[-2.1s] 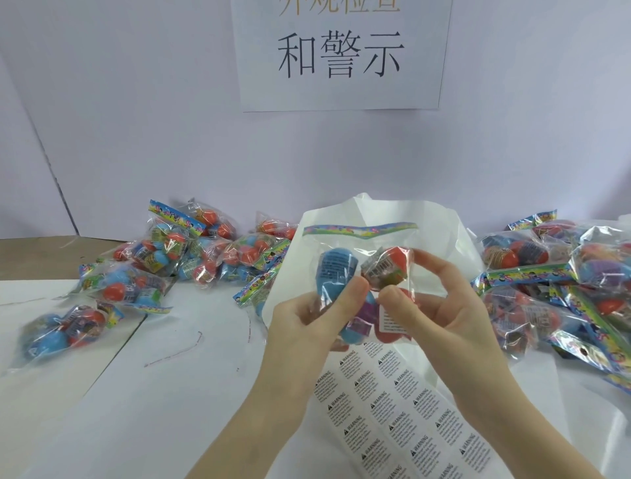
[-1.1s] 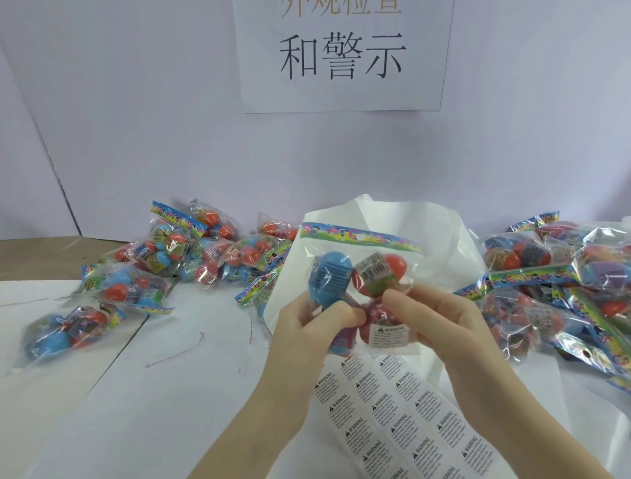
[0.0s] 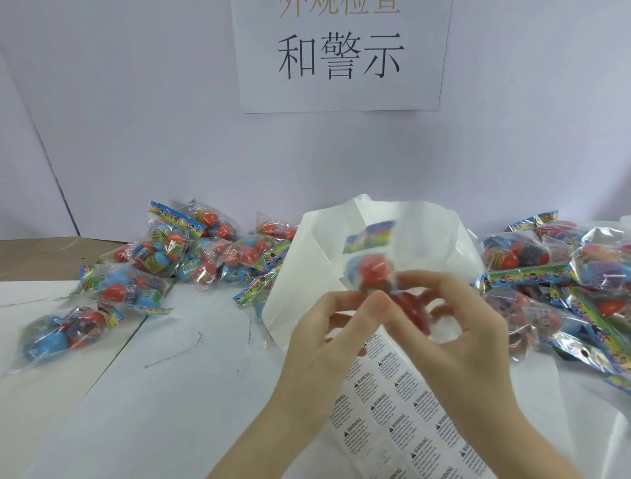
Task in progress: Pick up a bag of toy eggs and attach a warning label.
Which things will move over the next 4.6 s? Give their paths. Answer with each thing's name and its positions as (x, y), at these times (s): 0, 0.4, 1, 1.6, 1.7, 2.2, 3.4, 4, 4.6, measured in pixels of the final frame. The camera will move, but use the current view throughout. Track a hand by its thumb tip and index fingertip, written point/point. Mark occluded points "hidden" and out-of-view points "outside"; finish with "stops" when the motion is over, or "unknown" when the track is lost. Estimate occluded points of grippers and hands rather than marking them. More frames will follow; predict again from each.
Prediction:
clear bag of two blue and two red toy eggs: (383, 281) (363, 296) (373, 308) (383, 317) (385, 309) (364, 312) (598, 331) stops
clear bag of three red toy eggs and one blue: (250, 255) (250, 255) (250, 255) (250, 255) (250, 255) (250, 255) (250, 255) (220, 224) (176, 123)
left hand: (391, 301)/(388, 297) (392, 324)/(383, 310) (370, 285)/(389, 306) (374, 293)/(385, 316) (385, 303)/(391, 318) (350, 285)/(351, 314) (244, 275)/(262, 215) (217, 227)/(210, 210) (176, 144)/(187, 144)
right hand: (366, 298)/(385, 282) (400, 288)/(405, 253) (400, 286)/(372, 301) (381, 292)/(386, 294) (414, 276)/(392, 285) (365, 324)/(353, 344) (354, 337)/(355, 328) stops

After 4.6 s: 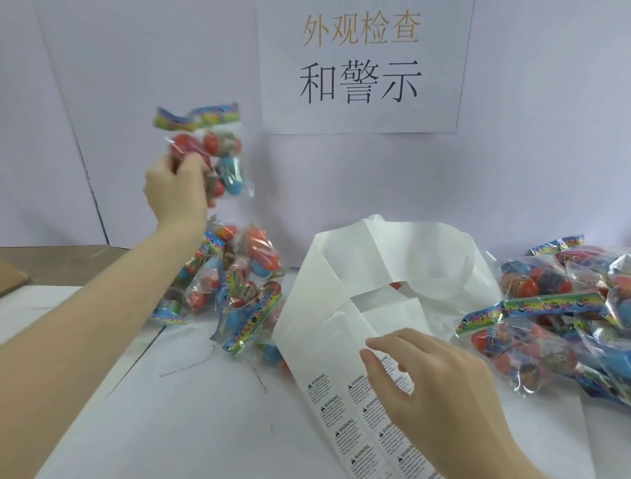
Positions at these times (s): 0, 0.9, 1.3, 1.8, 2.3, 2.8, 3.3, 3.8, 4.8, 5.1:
clear bag of three red toy eggs and one blue: (205, 156) (364, 286) (362, 295) (362, 297) (365, 304) (372, 307) (395, 295) (371, 299) (382, 295) (381, 297)
left hand: (202, 164)/(212, 164) (395, 315)/(379, 294) (367, 327)/(371, 300) (374, 327)/(365, 308) (390, 333)/(367, 302) (410, 338)/(369, 310) (357, 302)/(376, 304) (324, 295)/(332, 320) (335, 305)/(361, 310) (336, 307)/(361, 324)
right hand: (364, 360)/(365, 353) (429, 302)/(408, 297) (418, 333)/(392, 323) (423, 327)/(404, 309) (391, 318)/(410, 291) (399, 329)/(404, 307) (423, 315)/(423, 302) (408, 332)/(400, 306) (438, 301)/(424, 308) (431, 306)/(420, 314)

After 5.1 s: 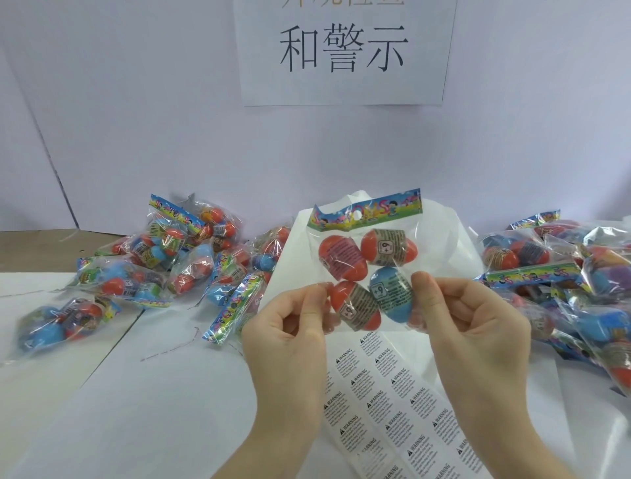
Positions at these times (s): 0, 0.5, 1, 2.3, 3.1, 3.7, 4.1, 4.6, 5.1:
clear bag of three red toy eggs and one blue: (370, 266) (385, 291) (397, 341) (340, 255) (351, 277) (373, 296) (350, 282) stops
left hand: (322, 282)/(349, 297) (399, 293)/(368, 277) (422, 360)/(398, 330) (394, 283)/(391, 264) (389, 293)/(376, 293) (410, 336)/(394, 310) (398, 326)/(386, 292) (380, 307)/(384, 298) (384, 310)/(378, 292)
right hand: (419, 275)/(407, 285) (389, 297)/(363, 285) (395, 344)/(392, 286) (336, 342)/(346, 303) (402, 297)/(371, 303) (407, 295)/(383, 276) (386, 299)/(358, 309) (384, 314)/(371, 288) (404, 295)/(387, 285)

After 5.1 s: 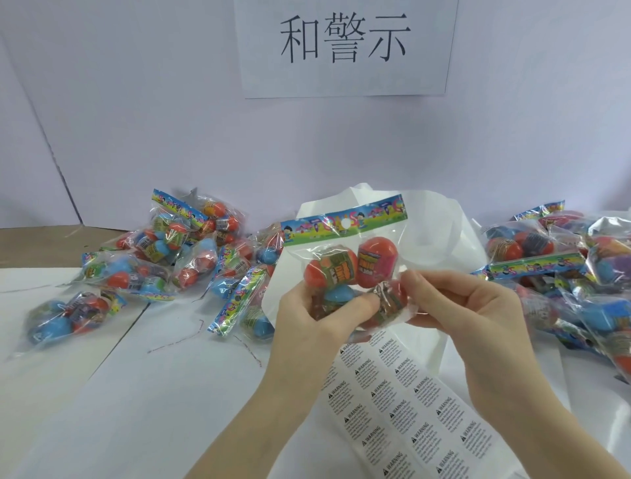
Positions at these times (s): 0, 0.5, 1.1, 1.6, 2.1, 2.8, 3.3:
clear bag of three red toy eggs and one blue: (351, 271) (355, 270) (342, 263) (350, 267) (345, 278) (340, 283) (333, 280)
left hand: (388, 300)/(382, 282) (402, 303)/(389, 270) (395, 293)/(380, 267) (403, 302)/(383, 276) (399, 311)/(378, 269) (378, 282)/(375, 274) (371, 276)/(377, 269)
right hand: (408, 284)/(391, 275) (398, 275)/(404, 285) (395, 284)/(397, 275) (403, 280)/(410, 265) (410, 282)/(407, 287) (389, 287)/(398, 297) (399, 287)/(399, 302)

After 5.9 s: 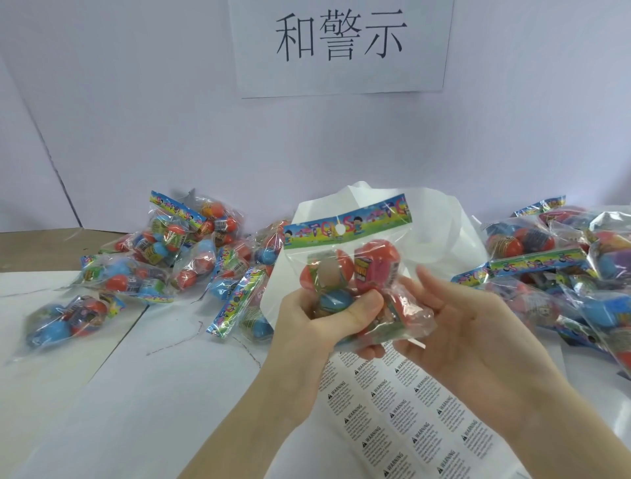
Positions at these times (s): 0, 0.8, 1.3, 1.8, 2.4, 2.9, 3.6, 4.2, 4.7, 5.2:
clear bag of three red toy eggs and one blue: (357, 277) (376, 285) (449, 248) (323, 249) (259, 243) (301, 251) (308, 261) (300, 273) (301, 282) (299, 256)
white sheet of warning labels: (374, 380) (374, 380) (374, 380) (374, 380) (376, 377) (386, 364) (379, 378) (373, 385) (370, 386) (371, 381)
small white warning label: hidden hidden hidden hidden (341, 331) (341, 331) (341, 331) (341, 340) (343, 341) (362, 325)
left hand: (386, 306)/(394, 307) (396, 300)/(394, 294) (387, 267)/(365, 267) (360, 288)/(354, 276) (292, 257)/(295, 257) (331, 273)/(330, 259) (333, 272)/(351, 266) (323, 270)/(343, 263) (327, 275)/(334, 274) (333, 273)/(331, 268)
right hand: (415, 274)/(372, 286) (378, 330)/(369, 304) (410, 263)/(447, 264) (404, 290)/(403, 286) (376, 315)/(377, 284) (384, 295)/(376, 281) (353, 318)/(354, 316) (341, 326)/(337, 322) (361, 331)/(339, 330) (365, 325)/(381, 290)

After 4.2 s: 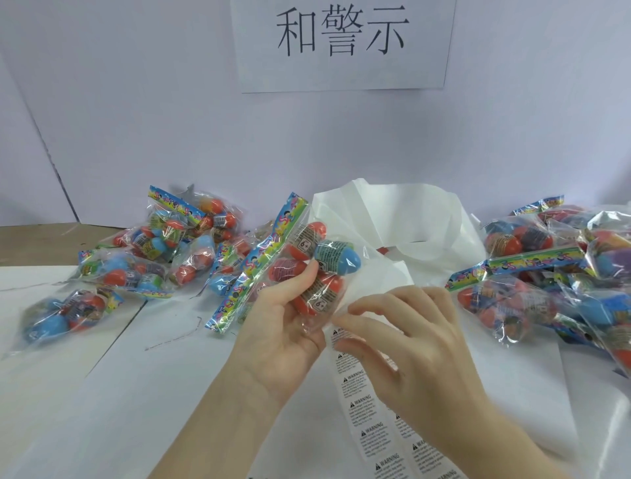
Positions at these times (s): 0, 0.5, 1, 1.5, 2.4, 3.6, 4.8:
clear bag of three red toy eggs and one blue: (301, 269) (302, 277) (299, 251) (328, 264) (334, 268) (341, 265) (341, 264)
small white warning label: (341, 336) (343, 336) (362, 321) (385, 303) (375, 301) stops
left hand: (324, 265)/(343, 259) (327, 271)/(335, 269) (333, 269)/(331, 264) (347, 276)/(349, 275) (355, 280)/(358, 291) (363, 291)/(363, 281) (385, 305)/(370, 289)
right hand: (341, 322)/(336, 318) (361, 327)/(339, 326) (365, 321)/(382, 286) (373, 320)/(369, 287) (358, 305)/(358, 256) (391, 284)/(363, 314) (384, 296)/(357, 309)

